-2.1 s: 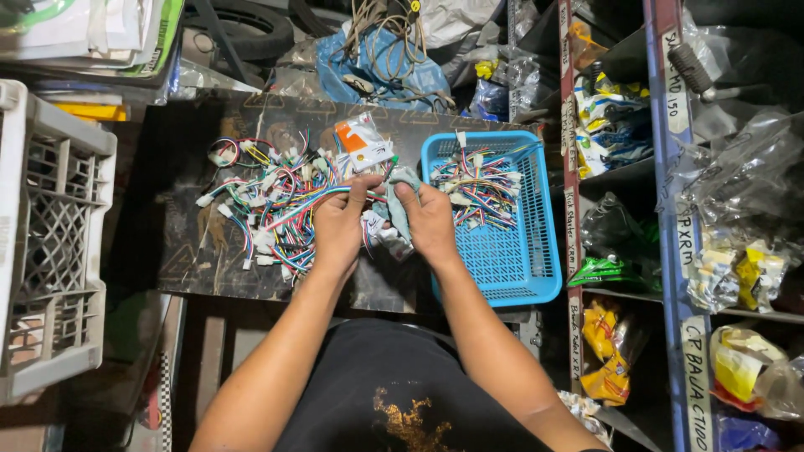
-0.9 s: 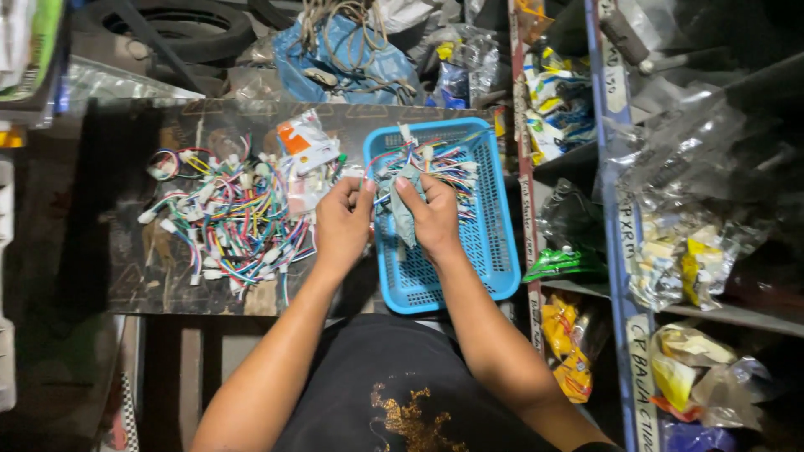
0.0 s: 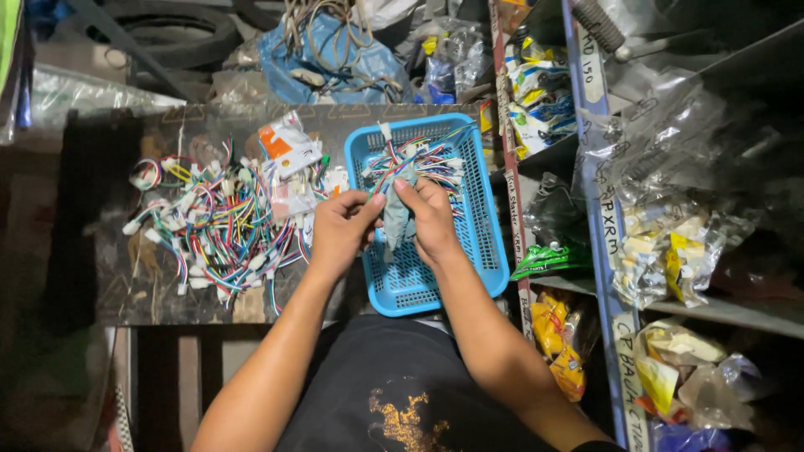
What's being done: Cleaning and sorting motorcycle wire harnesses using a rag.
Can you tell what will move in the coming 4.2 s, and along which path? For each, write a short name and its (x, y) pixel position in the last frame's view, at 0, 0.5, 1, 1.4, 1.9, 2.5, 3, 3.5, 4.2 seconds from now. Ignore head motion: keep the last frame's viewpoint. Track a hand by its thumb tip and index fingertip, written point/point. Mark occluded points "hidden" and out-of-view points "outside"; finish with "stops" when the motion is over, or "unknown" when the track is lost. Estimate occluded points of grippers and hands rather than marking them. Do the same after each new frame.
light blue-green rag: (397, 213) (359, 178) (304, 203) (298, 210) (335, 204) (388, 197) (376, 196) (383, 192) (424, 188)
multicolored wire harness with white connectors: (383, 183) (338, 184) (299, 182) (277, 172) (308, 170) (365, 182) (359, 172) (360, 165) (376, 161)
left hand: (377, 197)/(378, 203) (330, 184)/(344, 194) (283, 185)/(293, 193) (267, 172)/(278, 172) (291, 179)/(306, 179) (341, 201)/(357, 194) (342, 180)/(353, 179) (327, 166)/(348, 189) (338, 170)/(352, 193)
right hand: (396, 179)/(393, 188) (342, 176)/(355, 183) (300, 175)/(304, 184) (299, 176)/(304, 188) (334, 174)/(340, 176) (392, 163)/(394, 165) (375, 168)/(380, 165) (390, 163)/(391, 163) (449, 145)/(431, 166)

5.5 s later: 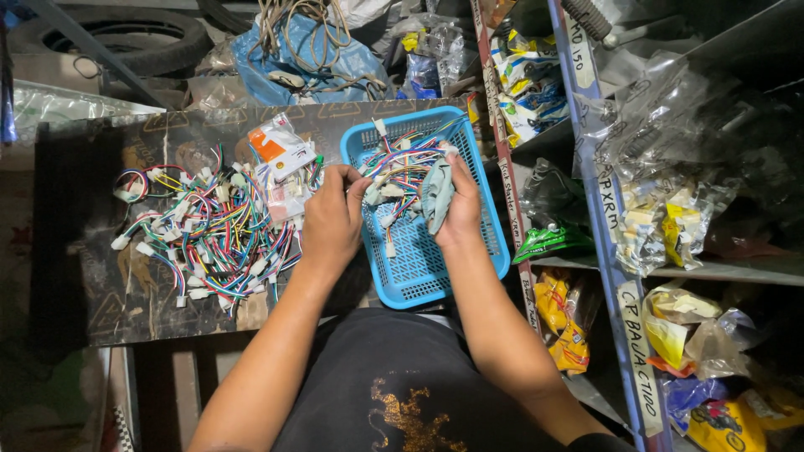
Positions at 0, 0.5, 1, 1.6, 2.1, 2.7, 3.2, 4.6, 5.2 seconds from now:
light blue-green rag: (436, 193) (431, 199) (427, 201) (427, 205) (426, 210) (427, 208) (402, 214) (413, 211) (438, 188)
multicolored wire harness with white connectors: (392, 161) (388, 159) (389, 171) (393, 171) (391, 182) (390, 188) (374, 179) (377, 174) (411, 197)
left hand: (370, 179)/(356, 180) (356, 178)/(357, 178) (356, 190)/(358, 197) (386, 190)/(365, 200) (385, 202)/(379, 200) (382, 217)/(380, 208) (364, 191)/(369, 202) (373, 182)/(375, 185) (415, 191)/(416, 204)
right hand: (452, 153)/(449, 158) (445, 161)/(442, 147) (441, 166)/(439, 154) (440, 165)/(440, 154) (436, 171)/(431, 157) (435, 173)/(432, 162) (402, 181)/(394, 171) (418, 179)/(406, 167) (460, 167)/(446, 148)

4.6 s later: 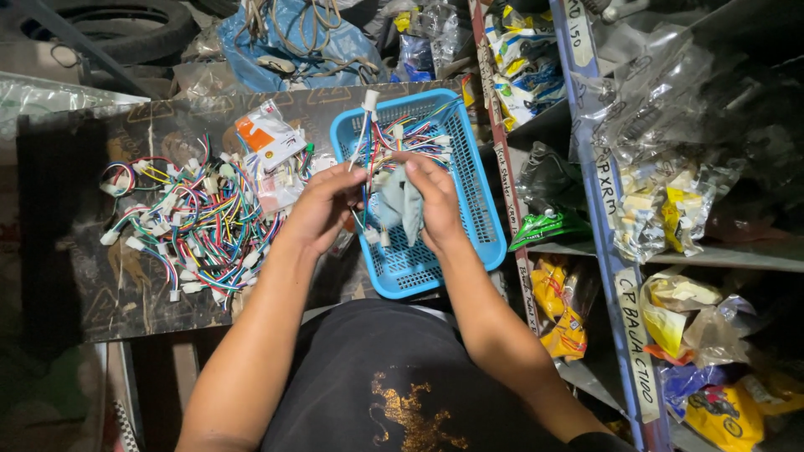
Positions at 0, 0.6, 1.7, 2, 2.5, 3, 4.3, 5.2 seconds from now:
light blue-green rag: (402, 201) (428, 176) (368, 234) (400, 193) (457, 181) (422, 184) (261, 195) (322, 198)
multicolored wire harness with white connectors: (366, 163) (401, 186) (288, 196) (336, 172) (414, 158) (405, 157) (399, 169) (399, 169)
green wire harness with pale connector: hidden hidden hidden hidden hidden hidden (234, 237) (266, 186)
left hand: (359, 171)/(362, 175) (403, 180)/(405, 193) (216, 191)/(239, 179) (283, 176)/(288, 175) (349, 162)/(359, 157) (353, 170)/(362, 167) (213, 240)/(220, 230) (276, 196)/(274, 191)
right hand: (406, 167)/(394, 155) (450, 154)/(436, 134) (352, 216)/(349, 214) (404, 172)/(406, 162) (475, 163)/(480, 161) (436, 163)/(440, 156) (247, 192)/(259, 194) (343, 171)/(325, 164)

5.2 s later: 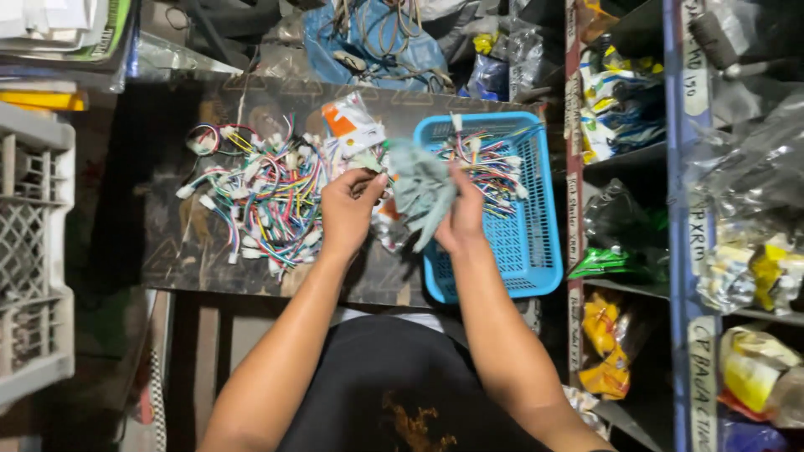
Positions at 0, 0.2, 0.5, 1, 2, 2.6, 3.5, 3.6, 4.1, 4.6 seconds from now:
light blue-green rag: (422, 188) (440, 212) (472, 218) (474, 193) (466, 191) (487, 161) (423, 226) (430, 225) (454, 214) (492, 213)
green wire harness with pale connector: (373, 168) (417, 172) (436, 177) (430, 178) (432, 163) (425, 162) (391, 164) (398, 164) (421, 157) (473, 192)
left hand: (381, 180)/(378, 175) (417, 179)/(409, 174) (434, 176)/(432, 161) (424, 174)/(417, 176) (431, 166)/(417, 151) (435, 170)/(427, 171) (374, 146)/(383, 148) (385, 146)/(387, 146) (426, 171)/(423, 166) (476, 202)/(477, 198)
right hand: (449, 166)/(430, 157) (427, 191)/(431, 178) (453, 200)/(458, 186) (455, 195)/(462, 184) (447, 190)/(450, 179) (538, 133)/(504, 122) (418, 209)/(437, 228) (426, 207)/(440, 225) (454, 198)/(449, 199) (485, 185)/(486, 195)

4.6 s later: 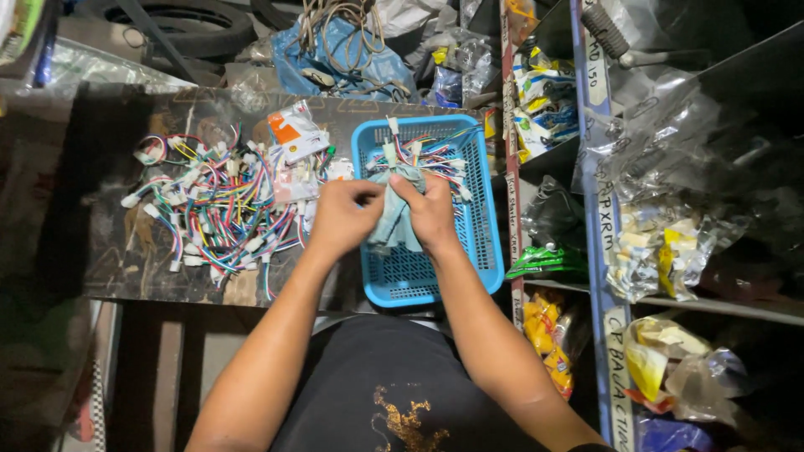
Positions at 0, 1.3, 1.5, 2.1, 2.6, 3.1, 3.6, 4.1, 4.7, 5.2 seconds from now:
light blue-green rag: (396, 208) (334, 203) (359, 173) (430, 168) (489, 172) (317, 208) (283, 224) (301, 212) (339, 213) (368, 226)
green wire harness with pale connector: (383, 188) (277, 117) (294, 101) (395, 192) (415, 166) hidden hidden hidden hidden hidden
red, yellow and green wire harness: hidden hidden hidden hidden hidden hidden (239, 207) (236, 173) (317, 179) (345, 190)
left hand: (387, 199)/(388, 194) (273, 104)/(274, 105) (303, 112)/(301, 112) (385, 205)/(393, 202) (388, 180)/(392, 163) (272, 218)/(274, 210) (246, 211)/(249, 201) (256, 195)/(252, 186) (317, 213)/(316, 203) (333, 219)/(337, 217)
right hand: (387, 180)/(390, 190) (323, 184)/(334, 203) (378, 146)/(374, 144) (452, 134)/(442, 148) (524, 149)/(501, 151) (315, 188)/(317, 188) (268, 199)/(272, 205) (289, 181)/(289, 191) (323, 188)/(326, 185) (346, 200)/(348, 189)

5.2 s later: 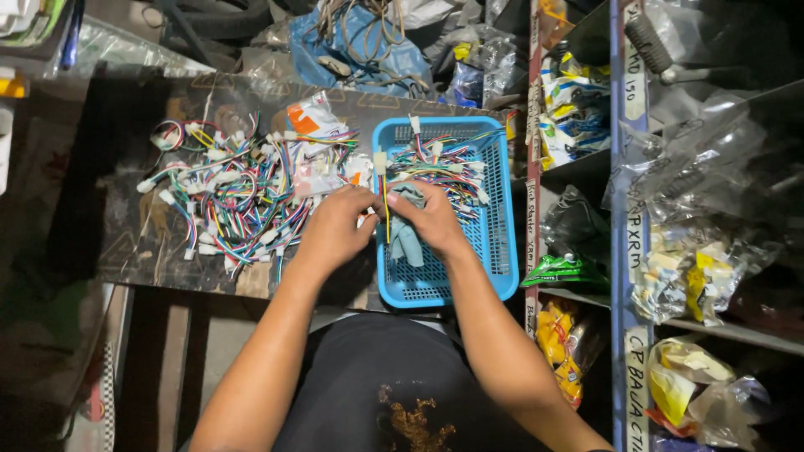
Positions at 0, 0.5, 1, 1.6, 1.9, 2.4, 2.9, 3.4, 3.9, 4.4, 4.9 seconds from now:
light blue-green rag: (404, 229) (379, 222) (384, 160) (369, 186) (384, 198) (409, 177) (413, 173) (413, 176) (423, 178) (430, 181) (427, 171)
red, yellow and green wire harness: (383, 192) (359, 189) (346, 162) (353, 173) (351, 163) (359, 178) (391, 187) (396, 184) (402, 185) (411, 182) (395, 165)
left hand: (371, 221)/(376, 219) (360, 177)/(354, 160) (356, 159)/(348, 144) (344, 151)/(353, 150) (340, 138)/(347, 139) (357, 145)/(353, 146) (391, 184)/(389, 175) (397, 189)/(397, 181) (398, 189)/(401, 179) (400, 187)/(403, 185) (399, 171)/(394, 164)
right hand: (384, 202)/(385, 191) (359, 198)/(360, 188) (367, 166)/(387, 144) (361, 191)/(361, 189) (379, 200)/(377, 200) (389, 153)/(398, 161) (401, 152)/(400, 152) (404, 159)/(402, 152) (407, 162)/(410, 153) (414, 172)/(419, 162) (443, 154)/(429, 139)

